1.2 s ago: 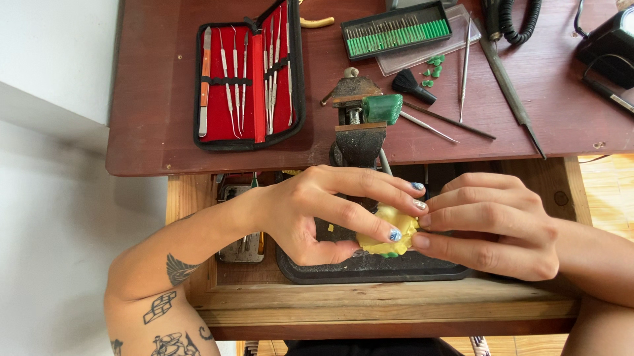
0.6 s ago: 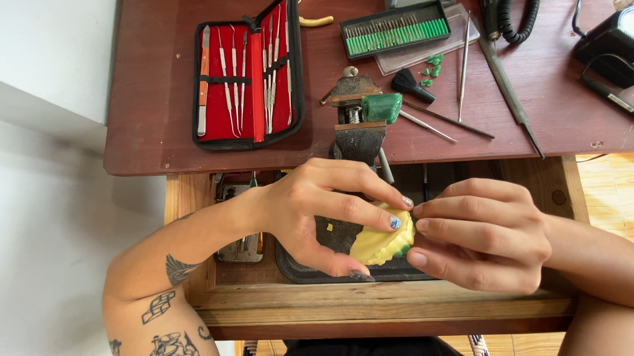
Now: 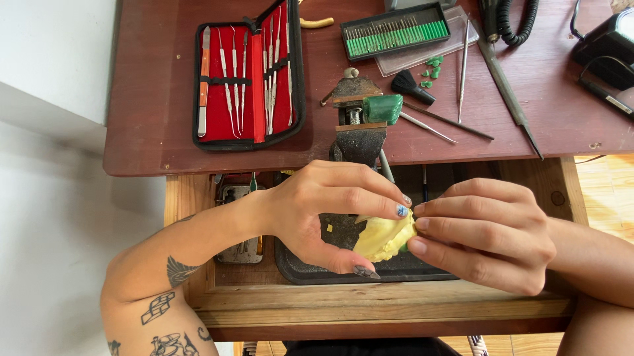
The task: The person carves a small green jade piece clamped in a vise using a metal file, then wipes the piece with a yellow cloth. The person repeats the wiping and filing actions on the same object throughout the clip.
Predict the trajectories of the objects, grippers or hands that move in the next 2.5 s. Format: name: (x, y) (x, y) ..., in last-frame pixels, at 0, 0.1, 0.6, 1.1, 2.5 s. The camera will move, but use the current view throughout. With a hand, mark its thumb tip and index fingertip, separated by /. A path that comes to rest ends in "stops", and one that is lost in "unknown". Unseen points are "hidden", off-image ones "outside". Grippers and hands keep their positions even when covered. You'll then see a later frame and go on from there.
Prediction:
yellow dental mold: (384, 235) (384, 236) (384, 235) (368, 186) (374, 218)
small green wax piece: (404, 248) (403, 249) (401, 253) (399, 123) (397, 132)
left hand: (374, 270)/(397, 216) (374, 270)/(397, 216) (369, 249)/(404, 221) (339, 210)/(373, 150) (355, 244)/(400, 193)
right hand: (430, 251)/(413, 243) (429, 255)/(413, 244) (434, 259)/(411, 249) (406, 126)/(407, 114) (492, 129)/(491, 137)

